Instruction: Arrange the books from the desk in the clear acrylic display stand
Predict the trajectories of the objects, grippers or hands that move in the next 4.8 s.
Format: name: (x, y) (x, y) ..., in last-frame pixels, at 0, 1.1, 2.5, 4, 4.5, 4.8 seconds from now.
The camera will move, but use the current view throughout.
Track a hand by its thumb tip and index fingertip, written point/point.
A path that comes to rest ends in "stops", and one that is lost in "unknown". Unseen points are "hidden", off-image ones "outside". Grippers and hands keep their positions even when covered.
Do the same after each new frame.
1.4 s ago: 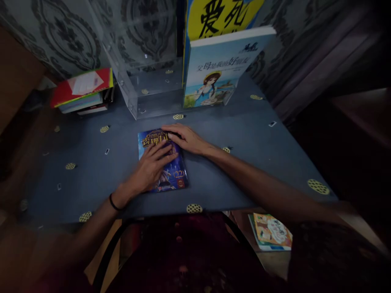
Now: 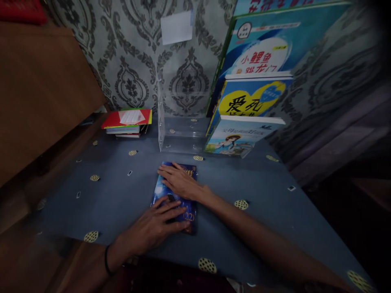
dark blue paperback with gold title: (175, 195) (174, 189) (174, 190) (175, 205) (180, 206) (178, 203)
left hand: (173, 227)/(189, 225) (149, 204)/(159, 195) (143, 220)/(154, 209) (170, 181)/(174, 175) (200, 204)/(210, 197) (198, 219)/(207, 205)
right hand: (162, 181)/(156, 173) (178, 191)/(173, 183) (162, 189)/(158, 176) (208, 177)/(201, 173) (212, 175)/(204, 172) (212, 174)/(203, 170)

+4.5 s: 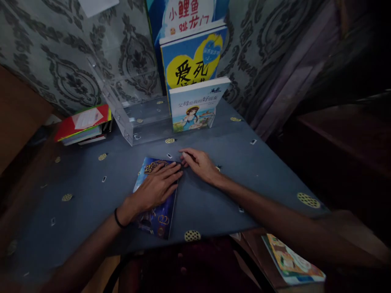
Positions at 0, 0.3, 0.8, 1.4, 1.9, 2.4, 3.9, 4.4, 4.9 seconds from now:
dark blue paperback with gold title: (156, 195) (154, 193) (149, 177) (148, 182) stops
left hand: (177, 185)/(185, 175) (178, 200)/(184, 183) (164, 163)/(168, 151) (162, 185)/(171, 174) (167, 211)/(172, 195) (164, 203)/(172, 194) (158, 154)/(158, 150) stops
right hand: (182, 154)/(176, 153) (181, 154)/(174, 152) (170, 150)/(163, 147) (168, 155)/(161, 150) (168, 156)/(161, 152) (169, 159)/(162, 157) (168, 171)/(159, 169) (166, 172)/(157, 172) (168, 176)/(163, 180)

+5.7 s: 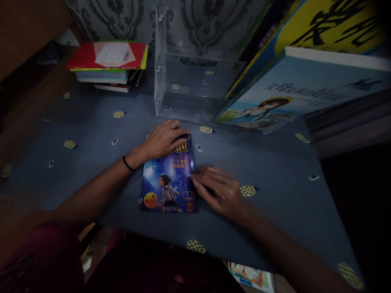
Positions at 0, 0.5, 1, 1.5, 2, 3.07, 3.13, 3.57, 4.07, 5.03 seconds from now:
dark blue paperback with gold title: (169, 171) (169, 171) (169, 171) (169, 171) (169, 171) (169, 171) (169, 171) (167, 173) (168, 174) (175, 164)
left hand: (188, 140)/(188, 134) (188, 141)/(190, 139) (183, 143)/(191, 140) (175, 158)/(192, 158) (173, 199)/(196, 202) (157, 187)/(166, 176) (156, 185)/(164, 172) (154, 181)/(157, 164) (150, 175)/(145, 152) (147, 147)/(156, 146)
right hand: (194, 180)/(186, 181) (193, 180)/(189, 184) (197, 175)/(193, 183) (198, 174)/(192, 179) (205, 167)/(196, 171) (193, 202)/(187, 192) (192, 204)/(185, 193) (187, 202)/(178, 188) (188, 202)/(179, 186) (199, 195)/(190, 168)

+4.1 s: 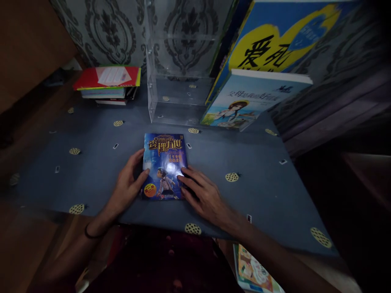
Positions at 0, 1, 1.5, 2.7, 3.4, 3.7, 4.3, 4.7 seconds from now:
dark blue paperback with gold title: (165, 165) (168, 156) (159, 157) (162, 157) (164, 174) stops
left hand: (150, 167)/(144, 150) (146, 142)/(153, 143) unknown
right hand: (183, 188)/(175, 177) (189, 174)/(181, 156) (191, 175)/(184, 161) (198, 167)/(181, 156) (188, 197)/(173, 193) (194, 204)/(174, 196) (199, 195)/(182, 187) (200, 195)/(184, 182)

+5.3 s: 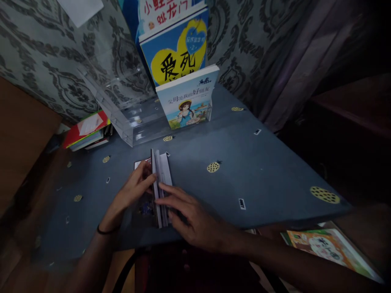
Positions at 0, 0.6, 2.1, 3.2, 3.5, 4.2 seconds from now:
dark blue paperback with gold title: (151, 191) (153, 189) (168, 185) (150, 165) (154, 153) (186, 85)
left hand: (158, 174)/(154, 171) (163, 176)/(160, 175) (136, 189)/(142, 180) (135, 178)/(136, 183) (138, 165)/(137, 172) (156, 105)/(155, 97)
right hand: (170, 213)/(153, 204) (177, 202)/(163, 188) (171, 160)/(157, 170) (162, 162)/(162, 156) (165, 150)/(165, 144) (194, 82)/(195, 77)

